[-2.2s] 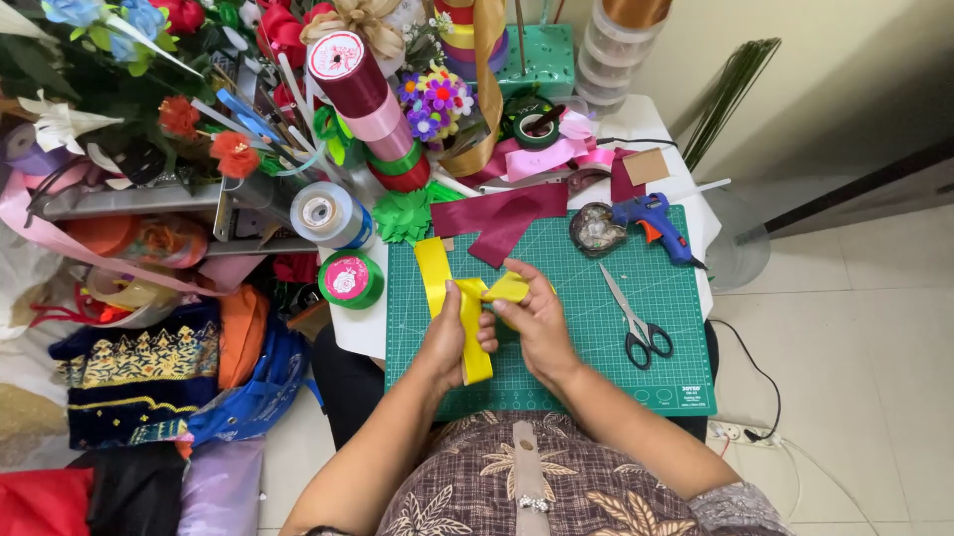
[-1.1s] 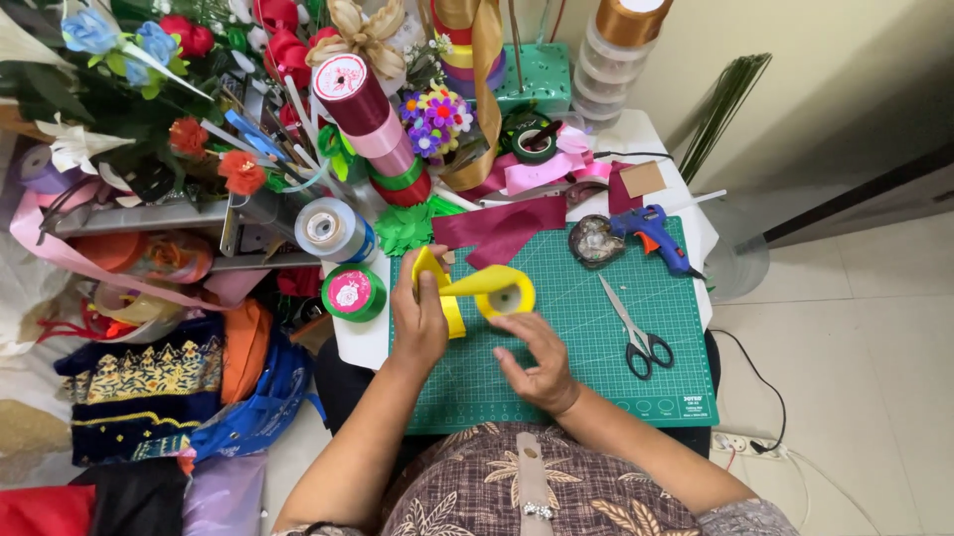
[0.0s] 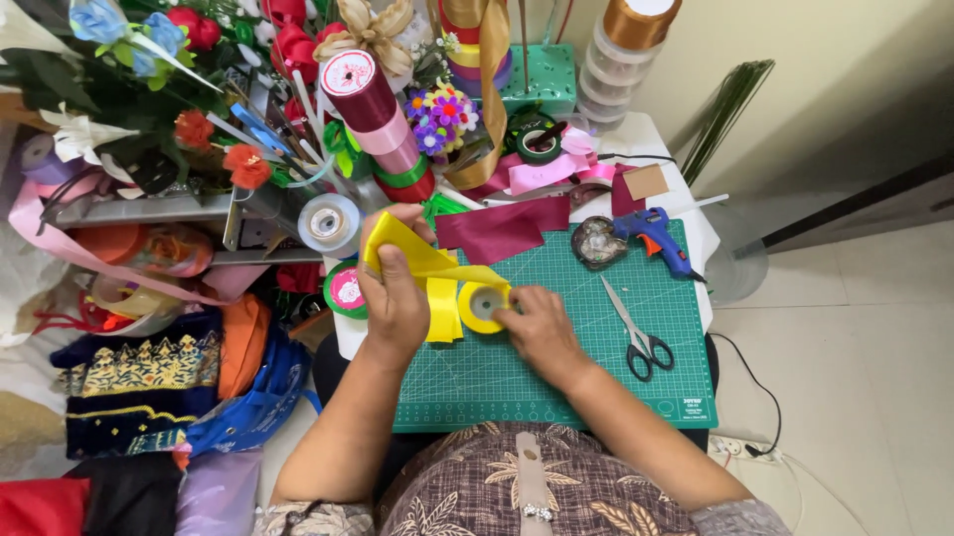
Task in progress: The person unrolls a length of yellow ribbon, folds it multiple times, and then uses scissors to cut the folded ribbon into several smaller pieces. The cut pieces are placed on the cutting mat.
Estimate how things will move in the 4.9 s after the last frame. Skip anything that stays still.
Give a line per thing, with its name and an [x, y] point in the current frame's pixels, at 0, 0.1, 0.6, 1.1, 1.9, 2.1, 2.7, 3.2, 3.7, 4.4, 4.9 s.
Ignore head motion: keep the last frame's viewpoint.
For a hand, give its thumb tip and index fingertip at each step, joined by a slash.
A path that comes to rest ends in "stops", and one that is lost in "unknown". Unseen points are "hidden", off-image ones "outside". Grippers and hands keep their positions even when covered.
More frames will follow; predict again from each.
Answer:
yellow ribbon roll: [483, 305] [504, 318] [529, 307] [561, 305] [582, 320] stops
folded length of yellow ribbon: [400, 247] [380, 242] [326, 233] [205, 242] [403, 248] [422, 244] [436, 242] [447, 244] [449, 245] [456, 250] [480, 265]
left hand: [373, 247]/[418, 208] [354, 237]/[401, 197] [293, 221]/[336, 186] [150, 234]/[199, 187] [364, 217]/[445, 201] [378, 201]/[448, 186] [401, 184]/[448, 172] [409, 183]/[455, 174] [405, 188]/[449, 177] [420, 193]/[457, 182] [456, 220]/[386, 165]
right hand: [504, 321]/[496, 318] [521, 320]/[517, 322] [532, 337]/[533, 324] [594, 342]/[565, 321] [470, 293]/[435, 305] [459, 311]/[462, 306] [478, 332]/[478, 304] [481, 306]/[488, 313] [484, 301]/[486, 307] [488, 304]/[492, 318] [504, 298]/[512, 313]

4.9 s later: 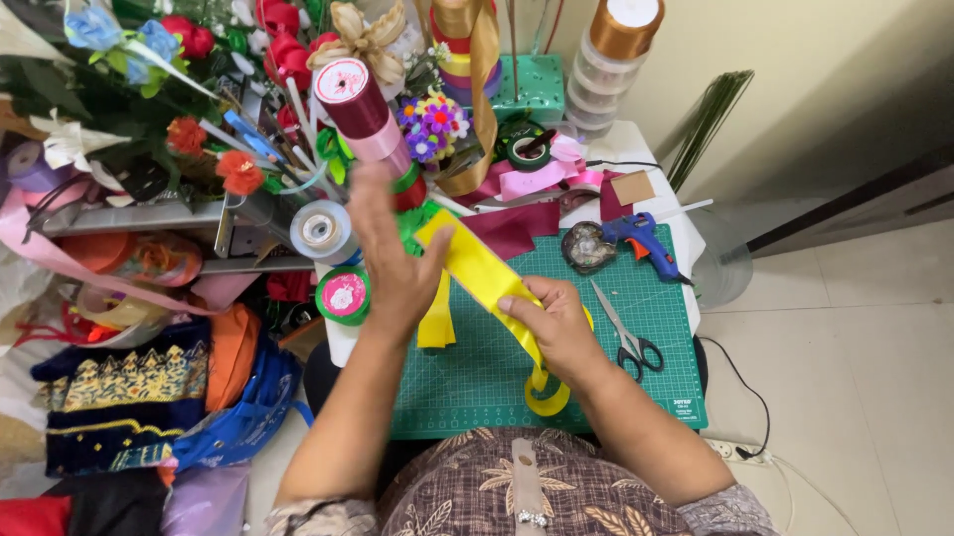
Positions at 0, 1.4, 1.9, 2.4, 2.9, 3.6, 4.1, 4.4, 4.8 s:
folded length of yellow ribbon: [474, 268] [462, 257] [461, 260] [464, 270] [465, 273] [465, 269] [483, 279] [467, 271] [453, 264]
left hand: [451, 222]/[382, 169] [377, 222]/[460, 206] [374, 224]/[449, 203] [525, 362]/[539, 255] [505, 331]/[500, 251] [477, 325]/[496, 233] [414, 282]/[491, 201] [385, 241]/[483, 208] [365, 229]/[447, 191]
right hand: [498, 300]/[506, 315] [496, 308]/[505, 305] [499, 302]/[502, 313] [502, 304]/[505, 310] [522, 309]/[525, 276] [518, 309]/[524, 317] [516, 315]/[515, 331] [497, 310]/[505, 333] [499, 310]/[510, 332]

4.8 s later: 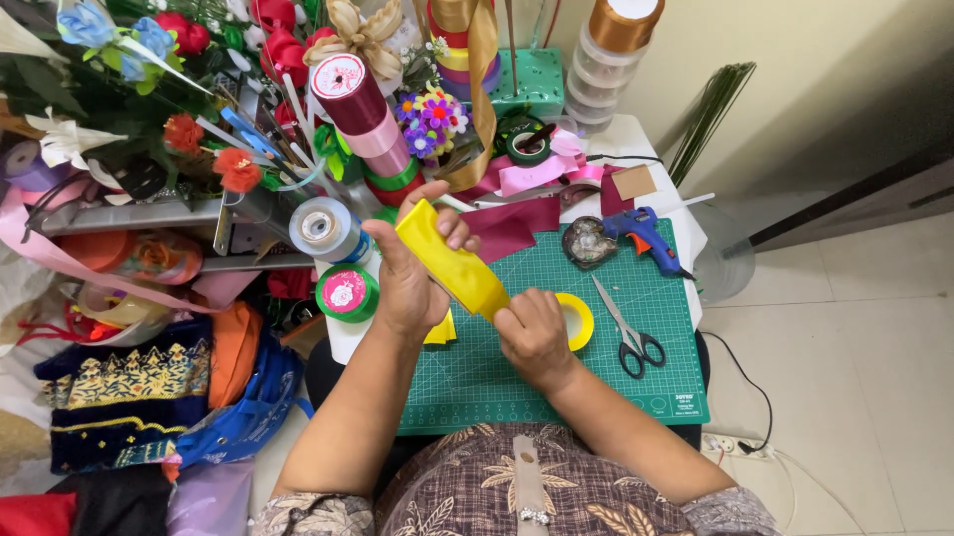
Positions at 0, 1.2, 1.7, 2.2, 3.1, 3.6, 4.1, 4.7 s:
yellow ribbon roll: [569, 320] [569, 320] [569, 320] [569, 320] [539, 319] [531, 317] [537, 326] [571, 299]
folded length of yellow ribbon: [450, 261] [451, 266] [466, 269] [463, 286] [339, 279] [318, 284] [308, 284] [285, 282]
left hand: [360, 226]/[443, 187] [415, 220]/[436, 192] [499, 368]/[537, 258] [495, 343]/[511, 270] [388, 307]/[376, 241] [361, 305]/[340, 242] [348, 306]/[324, 244] [320, 306]/[293, 241]
right hand: [497, 306]/[508, 328] [482, 317]/[495, 323] [496, 316]/[506, 317] [519, 310]/[511, 290] [529, 355]/[547, 281] [523, 339]/[549, 289] [548, 315]/[554, 303] [567, 321]/[562, 282]

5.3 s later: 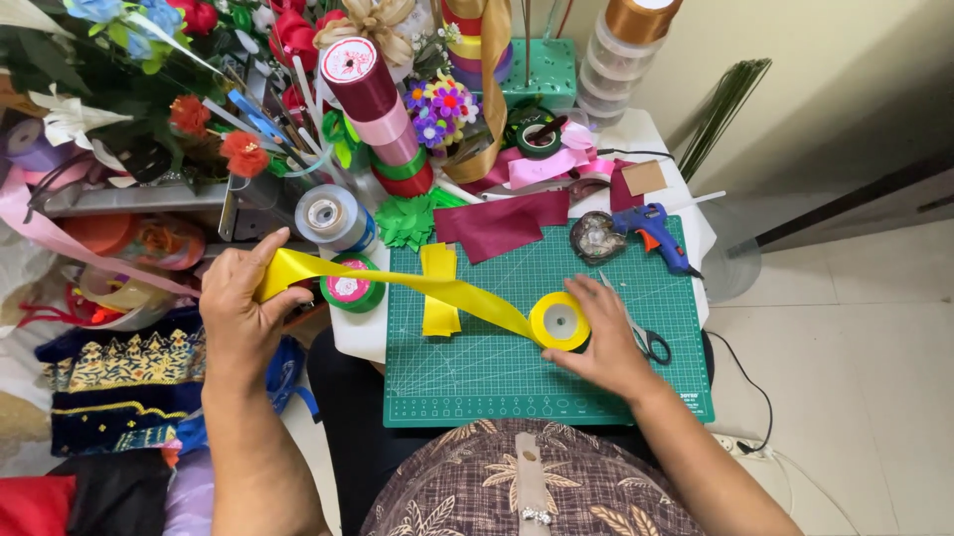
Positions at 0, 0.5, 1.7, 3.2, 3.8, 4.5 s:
yellow ribbon roll: [559, 322] [595, 297] [553, 261] [568, 301] stops
folded length of yellow ribbon: [280, 272] [255, 279] [269, 267] [388, 305] [434, 274] [463, 281]
left hand: [311, 292]/[279, 232] [283, 301]/[252, 242] [251, 289]/[254, 234] [309, 342]/[370, 232] [337, 245]/[413, 195] [459, 338]/[452, 216]
right hand: [545, 351]/[565, 283] [583, 324]/[612, 264] [533, 284]/[572, 244] [414, 333]/[410, 321] [468, 304]/[479, 317] [479, 301]/[485, 319]

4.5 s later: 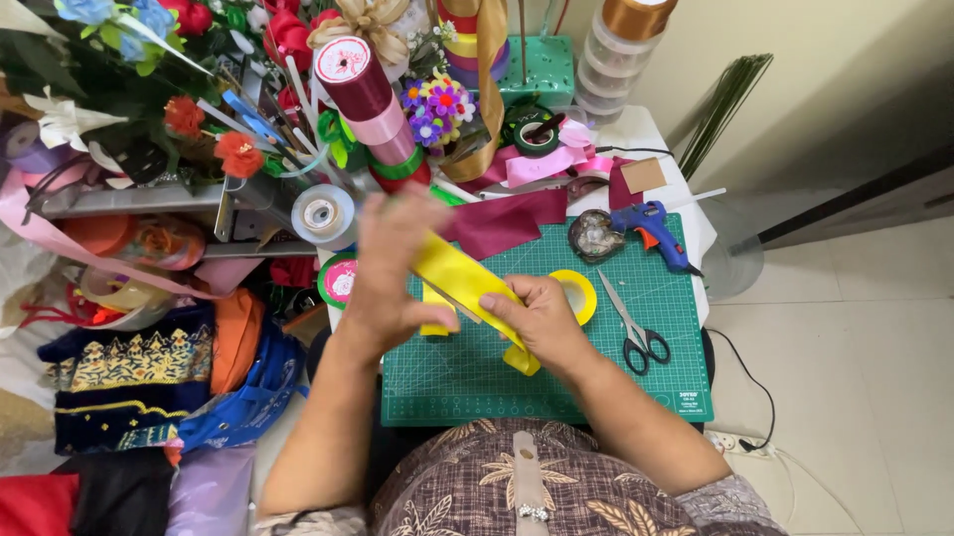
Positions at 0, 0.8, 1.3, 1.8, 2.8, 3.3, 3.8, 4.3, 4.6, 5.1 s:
folded length of yellow ribbon: [465, 280] [461, 268] [456, 263] [475, 270] [472, 265] [463, 264] [469, 265] [505, 300] [501, 280] [470, 256]
left hand: [460, 337]/[453, 214] [375, 248]/[454, 211] [366, 235]/[438, 201] [483, 325]/[461, 220] [389, 238]/[457, 206] [375, 237]/[439, 202] [387, 220]/[423, 184] [523, 345]/[534, 269] [473, 294]/[501, 236] [385, 227]/[449, 192]
right hand: [481, 300]/[487, 318] [489, 291]/[499, 304] [492, 297]/[499, 306] [495, 294]/[506, 305] [495, 290]/[512, 301] [491, 294]/[504, 305] [497, 295]/[512, 307] [501, 295]/[515, 308] [502, 291]/[509, 295] [503, 287]/[516, 298]

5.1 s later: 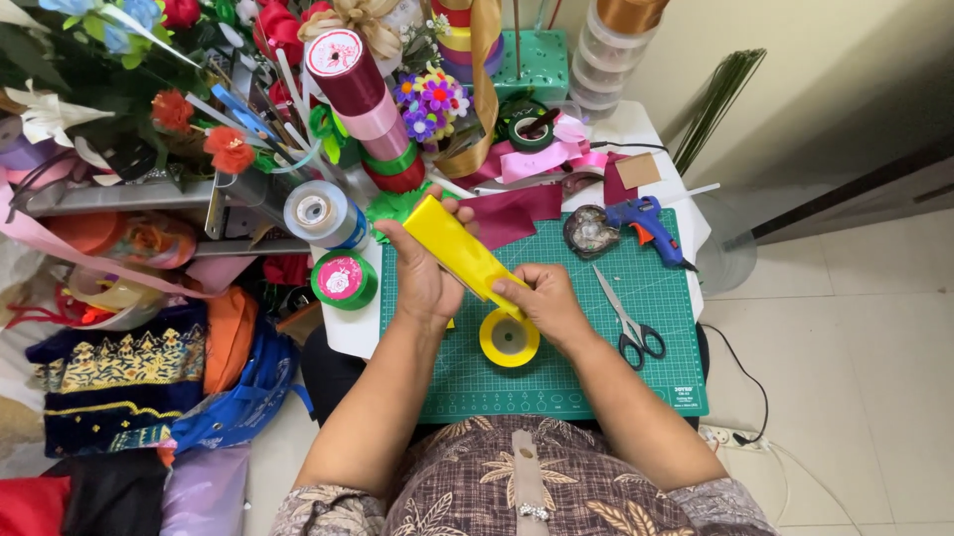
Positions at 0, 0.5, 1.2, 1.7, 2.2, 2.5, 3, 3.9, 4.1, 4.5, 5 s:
yellow ribbon roll: [508, 337] [508, 337] [508, 337] [508, 337] [508, 337] [508, 337] [508, 337] [491, 309] [489, 317] [527, 333] [566, 309]
folded length of yellow ribbon: [462, 253] [461, 256] [498, 289] [486, 263] [484, 251] [477, 246] [472, 263] [446, 257] [431, 250] [404, 248] [334, 260]
left hand: [376, 225]/[440, 189] [370, 223]/[430, 188] [511, 327]/[520, 261] [433, 260]/[484, 216] [418, 232]/[477, 196] [404, 217]/[460, 188] [509, 295]/[504, 267] [467, 251]/[464, 241] [448, 240]/[445, 234] [424, 238]/[421, 232] [348, 248]/[346, 242]
right hand: [496, 284]/[509, 295] [494, 286]/[504, 294] [497, 290]/[507, 295] [493, 287]/[500, 290] [502, 276]/[513, 283] [503, 276]/[512, 283] [499, 285]/[507, 288] [509, 323]/[510, 324] [532, 317]/[529, 314] [539, 329]/[532, 335] [556, 335]/[577, 319]

